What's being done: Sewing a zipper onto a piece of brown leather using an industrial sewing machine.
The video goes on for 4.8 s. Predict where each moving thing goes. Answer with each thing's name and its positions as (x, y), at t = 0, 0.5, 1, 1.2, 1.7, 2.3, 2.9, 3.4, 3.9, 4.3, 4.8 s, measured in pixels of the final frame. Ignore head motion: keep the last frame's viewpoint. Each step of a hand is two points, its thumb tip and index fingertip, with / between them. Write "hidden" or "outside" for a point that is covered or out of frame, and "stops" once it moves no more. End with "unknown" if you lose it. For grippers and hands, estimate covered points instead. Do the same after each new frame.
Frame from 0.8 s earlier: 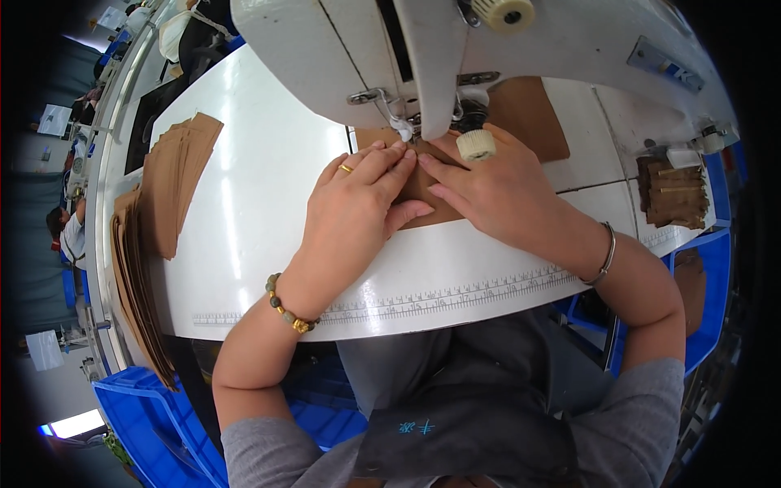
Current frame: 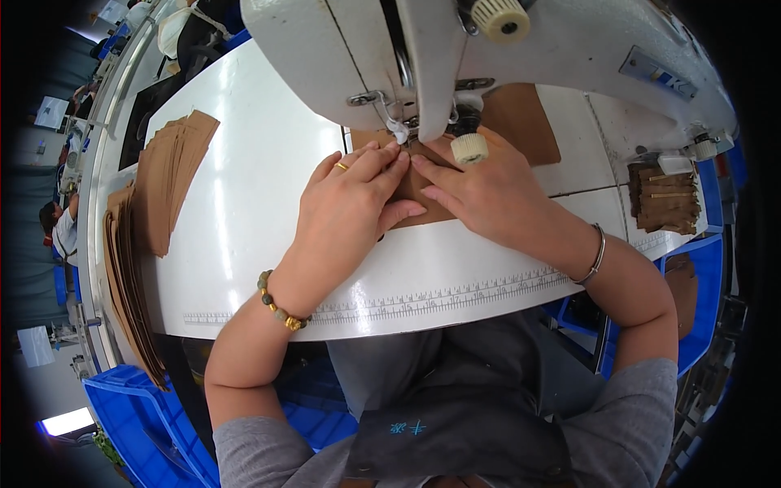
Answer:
brown leather panel with zipper: (425, 183) (452, 172) (491, 181) (492, 181) (470, 234) (472, 228) (480, 193) (486, 178) (465, 175) (487, 162) (493, 162)
left hand: (415, 210)/(399, 160) (414, 205)/(399, 157) (411, 216)/(398, 162) (419, 228)/(395, 162) (419, 232)/(395, 163) (416, 221)/(391, 156) (413, 216)/(388, 153) (417, 218)/(392, 154) (415, 214)/(389, 152) (390, 197)/(397, 149) (390, 214)/(398, 160)
right hand: (428, 195)/(430, 172) (464, 148)/(462, 129) (450, 270)/(433, 228) (452, 257)/(436, 226) (436, 209)/(437, 172) (431, 202)/(432, 158) (450, 156)/(457, 135) (473, 91)/(483, 80) (454, 197)/(496, 179) (316, 265)/(373, 92) (299, 318)/(306, 228)

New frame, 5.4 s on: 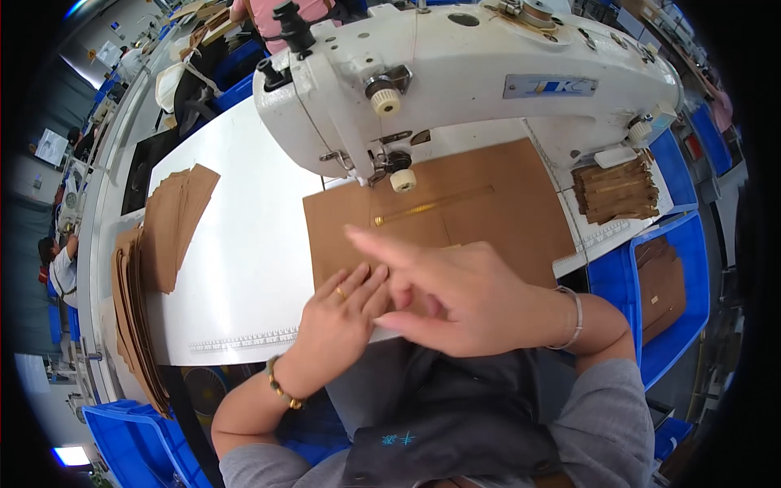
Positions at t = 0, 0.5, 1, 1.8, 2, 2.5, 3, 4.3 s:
brown leather panel with zipper: (439, 232) (445, 297) (447, 295) (438, 296) (432, 297) (428, 294) (443, 296) (418, 328)
red and black thread snips: hidden hidden hidden (517, 272) (424, 233) (401, 212) (515, 180) (548, 194)
left hand: (375, 315)/(385, 283) (379, 367)/(394, 343) (410, 398)/(394, 344) (367, 303)/(328, 262) (370, 305)/(329, 263) (373, 306)/(332, 264) (375, 310)/(330, 261) (331, 320)/(330, 306)
right hand: (387, 318)/(355, 235) (542, 294)/(540, 289) (537, 297)/(538, 281) (520, 284)/(501, 254) (437, 236)/(415, 218) (424, 211)/(400, 201) (517, 189)/(507, 169) (484, 314)/(491, 300)

